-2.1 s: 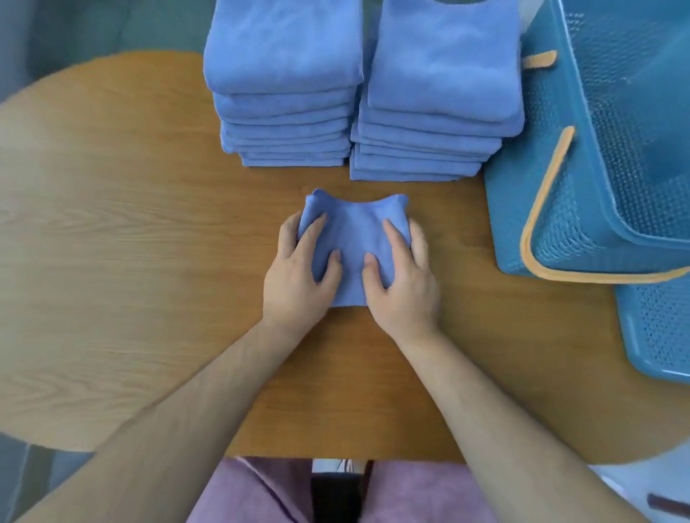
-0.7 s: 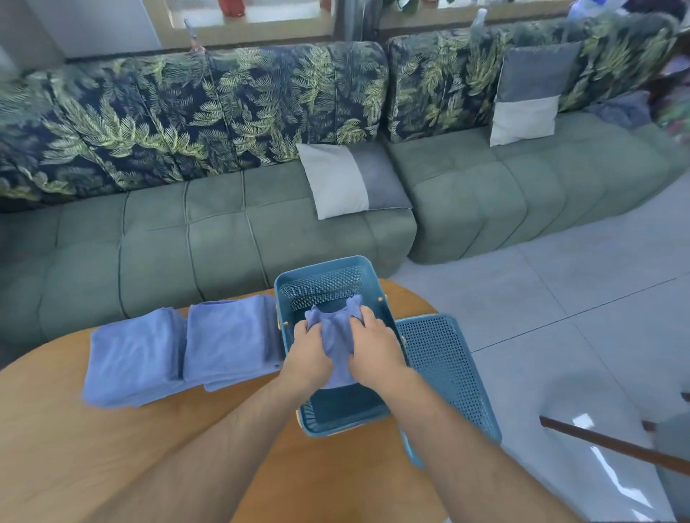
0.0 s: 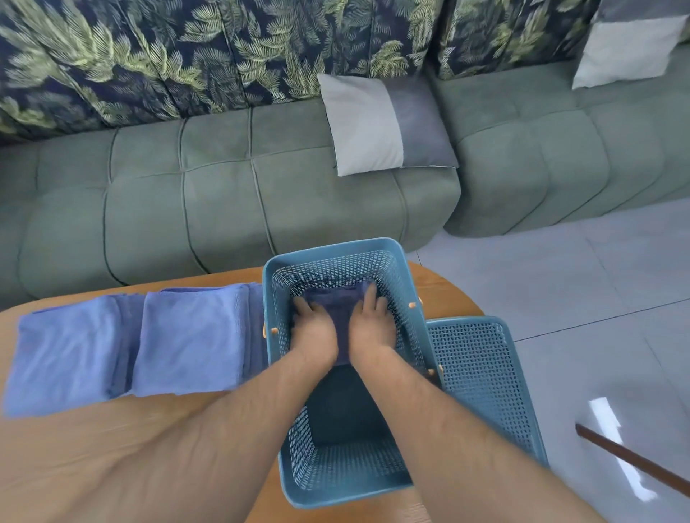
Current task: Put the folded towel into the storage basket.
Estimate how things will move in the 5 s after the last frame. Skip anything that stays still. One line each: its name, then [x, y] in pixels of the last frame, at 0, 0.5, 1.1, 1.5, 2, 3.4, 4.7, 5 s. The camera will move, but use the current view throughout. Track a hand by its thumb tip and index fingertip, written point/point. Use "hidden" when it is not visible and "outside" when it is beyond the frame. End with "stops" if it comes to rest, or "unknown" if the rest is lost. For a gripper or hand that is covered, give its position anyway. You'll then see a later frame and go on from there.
folded blue towel: [65, 354] [65, 354] [65, 354] [65, 354] [59, 366] [355, 399] [327, 423] [327, 423]
folded blue towel: [192, 339] [192, 339] [192, 339] [192, 339] [192, 339] [192, 339] [205, 333] [207, 337]
left hand: [315, 324]/[306, 303] [322, 333]/[317, 300] [203, 377]/[183, 338] [71, 388]/[52, 358] [17, 399]/[24, 375] [330, 410]/[329, 386] [184, 364]/[167, 332] [169, 360]/[165, 336]
right hand: [365, 312]/[366, 288] [356, 339]/[347, 296] [240, 387]/[226, 334] [91, 391]/[88, 352] [78, 392]/[87, 351] [380, 411]/[373, 370] [225, 365]/[228, 328] [215, 370]/[236, 329]

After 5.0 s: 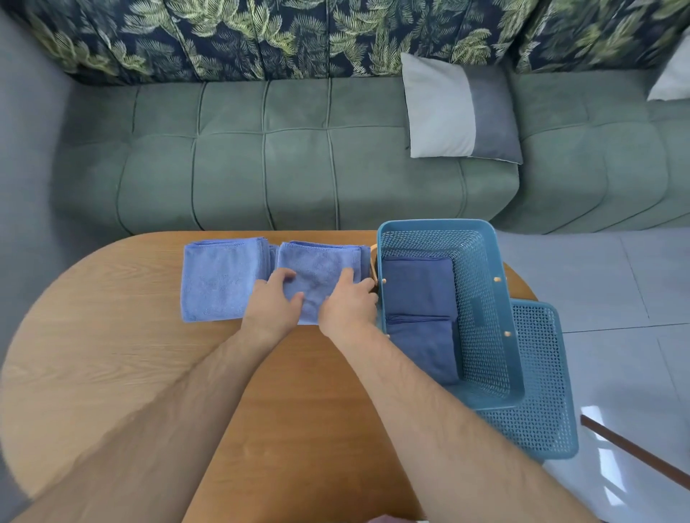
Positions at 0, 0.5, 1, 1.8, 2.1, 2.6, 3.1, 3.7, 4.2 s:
folded blue towel: [318, 280] [377, 270] [420, 281] [421, 281] [430, 282] stops
folded blue towel: [221, 280] [221, 280] [221, 280] [221, 280] [221, 280] [221, 280] [221, 281] [386, 306] [427, 341]
left hand: [300, 292]/[293, 274] [364, 292]/[362, 253] [418, 309]/[411, 285] [413, 293]/[414, 267] [381, 275]/[385, 249] [229, 295]/[213, 266] [209, 290]/[204, 274] [375, 330]/[368, 293] [412, 357]/[411, 344]
right hand: [331, 306]/[347, 277] [399, 292]/[401, 254] [422, 299]/[438, 273] [438, 294]/[436, 261] [401, 301]/[403, 256] [256, 305]/[247, 266] [244, 302]/[239, 275] [398, 341]/[408, 288] [449, 365]/[443, 337]

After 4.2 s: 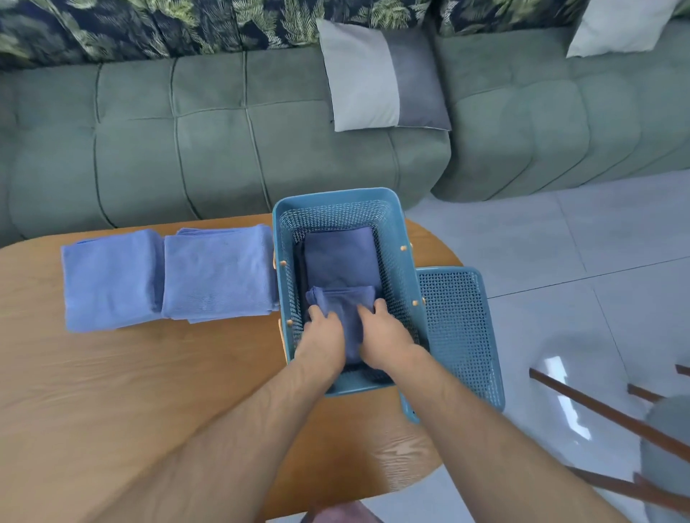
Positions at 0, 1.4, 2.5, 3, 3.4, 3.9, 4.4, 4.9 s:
folded blue towel: [345, 320] [336, 332] stops
folded blue towel: [216, 273] [218, 269] [202, 273] [333, 240] [337, 255] stops
left hand: [329, 339]/[329, 326] [213, 289]/[186, 258] [184, 289]/[179, 276] [322, 269]/[323, 246] [315, 258]/[316, 240] [317, 259]/[316, 232] [218, 288]/[208, 256] [206, 284]/[184, 262]
right hand: [368, 342]/[362, 315] [243, 304]/[251, 261] [236, 303]/[230, 263] [350, 267]/[354, 240] [350, 270]/[350, 260] [351, 263]/[347, 227] [237, 299]/[228, 248] [246, 295]/[250, 267]

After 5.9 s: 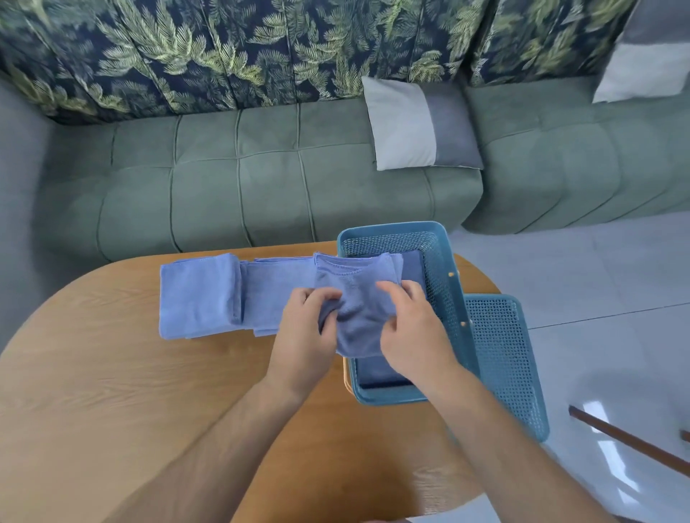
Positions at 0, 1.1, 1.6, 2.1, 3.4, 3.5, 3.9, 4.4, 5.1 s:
folded blue towel: [359, 303] [395, 346] [395, 355] stops
folded blue towel: [197, 295] [197, 295] [197, 295] [197, 295] [394, 270] [399, 271] [388, 276] stops
left hand: [332, 310]/[340, 294] [382, 370]/[386, 328] [369, 323]/[372, 303] [194, 323]/[179, 297] [387, 305]/[389, 274] [391, 305]/[394, 285] [364, 297]/[363, 284] [372, 292]/[372, 265] [277, 305]/[270, 288]
right hand: [394, 320]/[379, 283] [413, 359]/[407, 316] [392, 331]/[390, 297] [220, 317]/[223, 291] [395, 301]/[407, 261] [398, 299]/[409, 262] [407, 295]/[410, 265] [398, 298]/[393, 266] [300, 306]/[300, 273]

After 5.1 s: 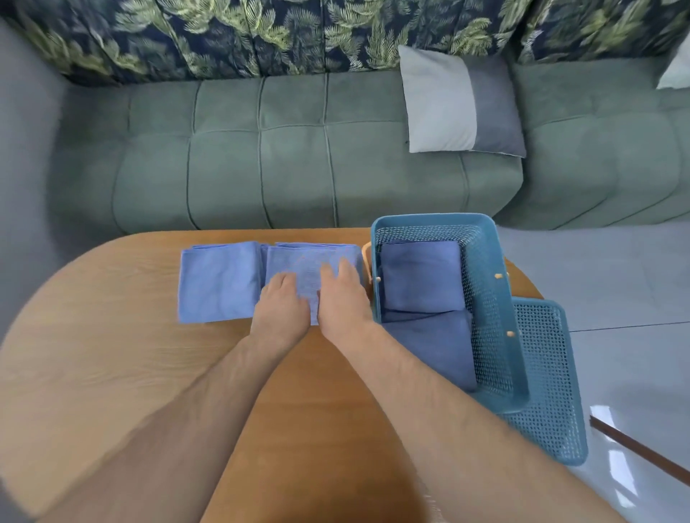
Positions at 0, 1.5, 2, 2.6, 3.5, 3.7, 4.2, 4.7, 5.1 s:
folded blue towel: [312, 276] [403, 315] [440, 350] [430, 351] stops
folded blue towel: [218, 284] [218, 284] [218, 284] [218, 284] [218, 280] [216, 282] [292, 266] [430, 271] [426, 272]
left hand: [299, 296]/[292, 276] [376, 345]/[373, 312] [405, 378]/[409, 354] [411, 347]/[404, 323] [198, 299]/[182, 284] [193, 302]/[189, 285] [272, 285]/[272, 257] [409, 298]/[414, 273] [397, 290]/[402, 275]
right hand: [324, 299]/[326, 263] [437, 342]/[433, 296] [473, 376]/[464, 354] [445, 355]/[437, 319] [232, 297]/[234, 292] [241, 294]/[232, 281] [321, 284]/[311, 247] [453, 305]/[451, 266] [447, 299]/[444, 264]

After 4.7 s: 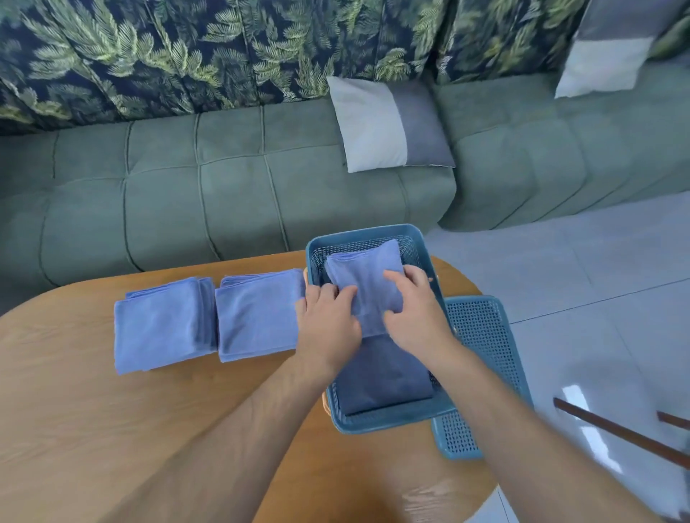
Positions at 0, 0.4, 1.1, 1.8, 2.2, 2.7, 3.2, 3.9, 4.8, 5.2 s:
folded blue towel: [260, 315] [260, 315] [260, 315] [260, 315] [255, 314] [254, 318] [388, 348] [380, 364] stops
left hand: [348, 312]/[352, 288] [340, 307]/[344, 291] [323, 302]/[321, 274] [246, 335]/[234, 313] [240, 331]/[242, 312] [251, 345]/[246, 319] [371, 377]/[372, 359] [359, 384]/[360, 338] [172, 359]/[159, 330] [132, 359]/[128, 338]
right hand: [391, 313]/[386, 276] [390, 308]/[383, 275] [359, 310]/[350, 277] [275, 342]/[282, 299] [286, 332]/[291, 303] [287, 340]/[280, 287] [412, 367]/[401, 318] [400, 356]/[388, 328] [199, 353]/[192, 318] [177, 342]/[181, 329]

